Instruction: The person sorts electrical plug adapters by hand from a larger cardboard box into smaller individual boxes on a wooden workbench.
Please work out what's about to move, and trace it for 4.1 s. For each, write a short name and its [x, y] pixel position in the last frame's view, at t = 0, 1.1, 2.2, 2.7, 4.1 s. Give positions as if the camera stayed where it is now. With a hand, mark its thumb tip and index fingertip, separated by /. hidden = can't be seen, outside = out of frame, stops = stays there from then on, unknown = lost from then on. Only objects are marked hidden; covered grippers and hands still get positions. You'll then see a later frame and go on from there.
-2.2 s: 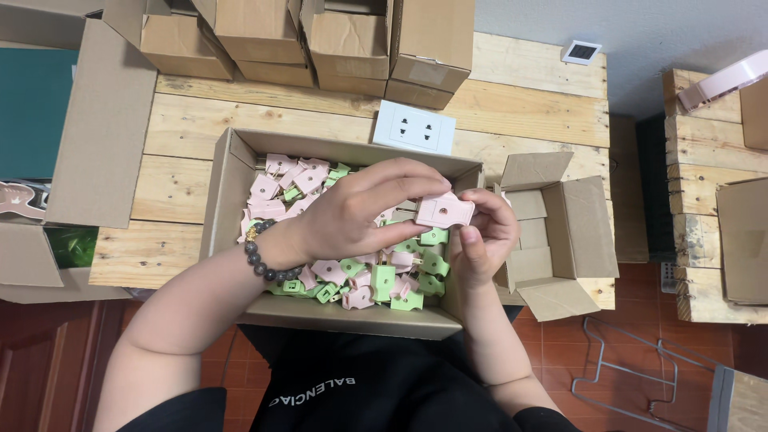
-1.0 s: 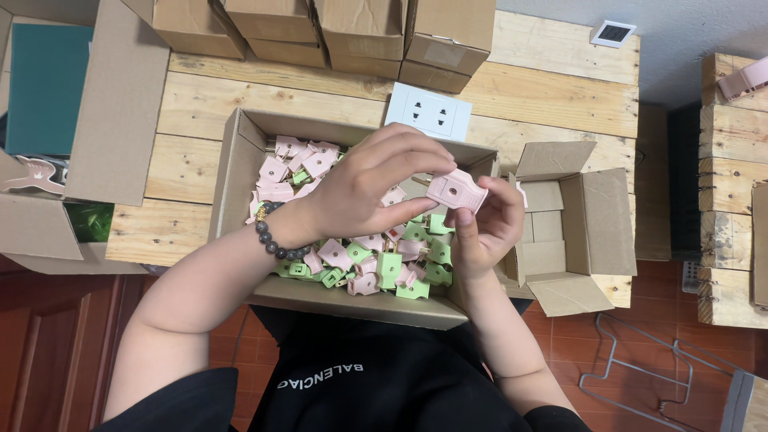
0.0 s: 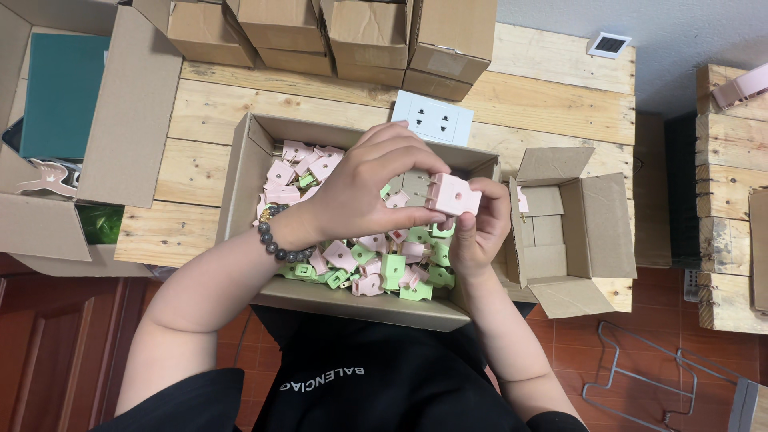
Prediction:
pink plug adapter: [454, 196] [455, 194] [456, 189] [439, 182] [441, 186]
left hand: [447, 216]/[448, 176] [442, 215]/[456, 174] [432, 199]/[450, 163] [443, 209]/[441, 164] [423, 182]/[443, 165]
right hand: [474, 216]/[476, 187] [465, 214]/[480, 189] [463, 202]/[479, 170] [453, 195]/[431, 167] [446, 205]/[464, 189]

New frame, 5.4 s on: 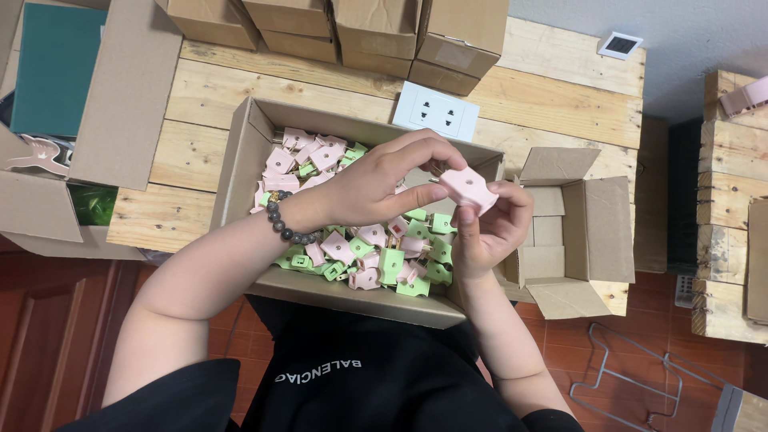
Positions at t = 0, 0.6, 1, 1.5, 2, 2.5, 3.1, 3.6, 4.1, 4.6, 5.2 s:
pink plug adapter: [468, 188] [462, 186] [451, 186] [462, 190] [459, 189] [472, 181] [464, 183] [445, 184] [450, 175] [407, 171] [429, 175]
left hand: [447, 189]/[462, 165] [444, 196]/[462, 165] [437, 192]/[462, 164] [445, 212]/[462, 181] [447, 178]/[461, 176] [449, 183]/[464, 155] [437, 192]/[453, 163] [423, 182]/[425, 177] [442, 188]/[461, 144] [412, 177]/[430, 161] [412, 182]/[441, 156]
right hand: [467, 207]/[494, 189] [496, 199]/[477, 190] [448, 205]/[454, 203] [495, 199]/[498, 173] [486, 200]/[484, 196] [489, 199]/[502, 188] [467, 195]/[494, 199] [441, 205]/[468, 195] [454, 188]/[480, 177] [478, 178]/[494, 177] [481, 187]/[492, 191]

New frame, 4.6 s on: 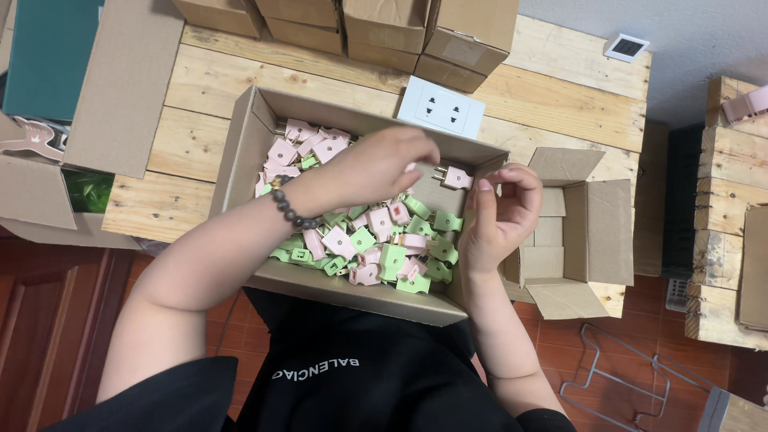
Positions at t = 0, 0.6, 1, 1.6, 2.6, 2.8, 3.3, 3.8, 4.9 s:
pink plug adapter: [412, 167] [438, 177] [504, 120] hidden [469, 73] [459, 80] hidden hidden [580, 180]
left hand: [417, 173]/[436, 158] [415, 178]/[446, 153] [465, 123]/[488, 76] [455, 91]/[461, 92] [453, 84]/[458, 82] [424, 79]/[444, 89] [431, 83]/[433, 89] [433, 80]/[441, 87] [457, 169]/[474, 130]
right hand: [484, 176]/[500, 176] [487, 185]/[498, 190] [522, 118]/[516, 105] [474, 137]/[468, 104] [471, 122]/[468, 102] [473, 112]/[471, 100] [474, 141]/[468, 105] [476, 134]/[471, 98] [549, 185]/[552, 164]

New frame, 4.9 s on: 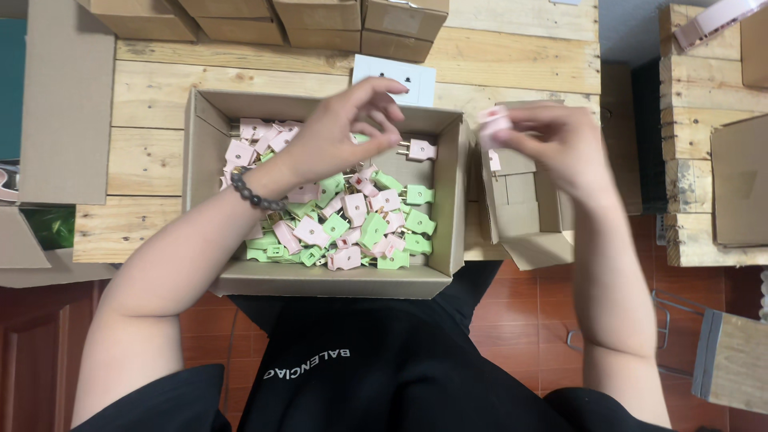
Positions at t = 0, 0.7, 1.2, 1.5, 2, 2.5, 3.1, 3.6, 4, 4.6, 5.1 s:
pink plug adapter: [494, 124] [506, 152] [497, 156] stops
pink plug adapter: [421, 150] [421, 150] [421, 150] [412, 148] [388, 144] [400, 165] [398, 163] [407, 174] [395, 165] [401, 164] [390, 167]
left hand: [397, 138]/[406, 96] [372, 113]/[379, 100] [374, 120]/[382, 115] [368, 118]/[377, 112] [364, 115]/[374, 109] [371, 161]/[385, 139] [371, 157]/[389, 136] [382, 175]/[385, 164] [374, 163]/[386, 138] [377, 176]/[378, 154] [378, 155]/[396, 138]
right hand: [492, 138]/[491, 117] [513, 155]/[516, 149] [506, 138]/[510, 133] [423, 154]/[416, 151] [386, 156]/[384, 128] [400, 191]/[430, 159] [398, 187]/[430, 156] [420, 192]/[430, 168] [398, 189]/[427, 157] [414, 185]/[426, 147] [384, 190]/[404, 167]

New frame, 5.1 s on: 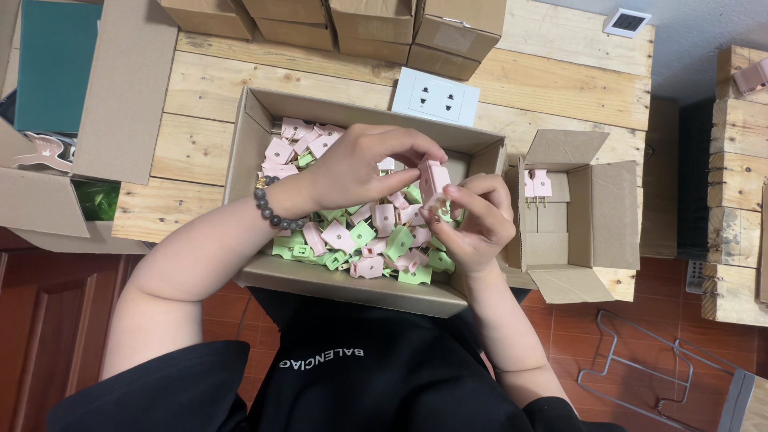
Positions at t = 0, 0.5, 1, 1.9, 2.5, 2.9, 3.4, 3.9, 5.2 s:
pink plug adapter: [434, 184] [447, 174] [446, 183] [438, 187] [442, 189] [443, 189] [449, 193] [445, 183] [456, 181]
left hand: [424, 170]/[446, 156] [423, 172]/[442, 146] [434, 201]/[448, 159] [434, 201]/[444, 169] [440, 217]/[442, 172] [433, 196]/[454, 170] [437, 213]/[442, 180] [431, 189]/[451, 163] [434, 189]/[450, 153]
right hand: [423, 205]/[448, 186] [448, 196]/[476, 164] [451, 204]/[474, 164] [450, 209]/[477, 172] [455, 209]/[464, 180] [437, 207]/[461, 188] [464, 202]/[467, 191] [436, 201]/[464, 184] [460, 197]/[479, 183]

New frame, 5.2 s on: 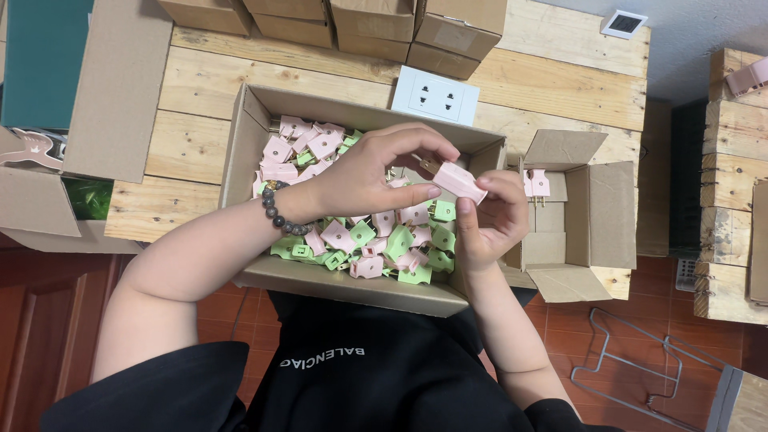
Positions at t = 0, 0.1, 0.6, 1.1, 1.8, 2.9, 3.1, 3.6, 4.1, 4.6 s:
left hand: [439, 191]/[455, 155] [435, 185]/[451, 152] [443, 203]/[468, 178] [448, 209]/[465, 180] [435, 191]/[435, 172] [433, 196]/[430, 184] [436, 188]/[441, 176] [438, 182]/[464, 131] [446, 174]/[460, 167] [435, 179]/[454, 147]
right hand: [463, 198]/[482, 184] [468, 192]/[483, 171] [483, 178]/[466, 157] [451, 187]/[434, 167] [491, 180]/[466, 196] [493, 184]/[460, 211] [498, 182]/[461, 197] [497, 183]/[472, 203] [492, 184]/[462, 202] [488, 180]/[463, 199]

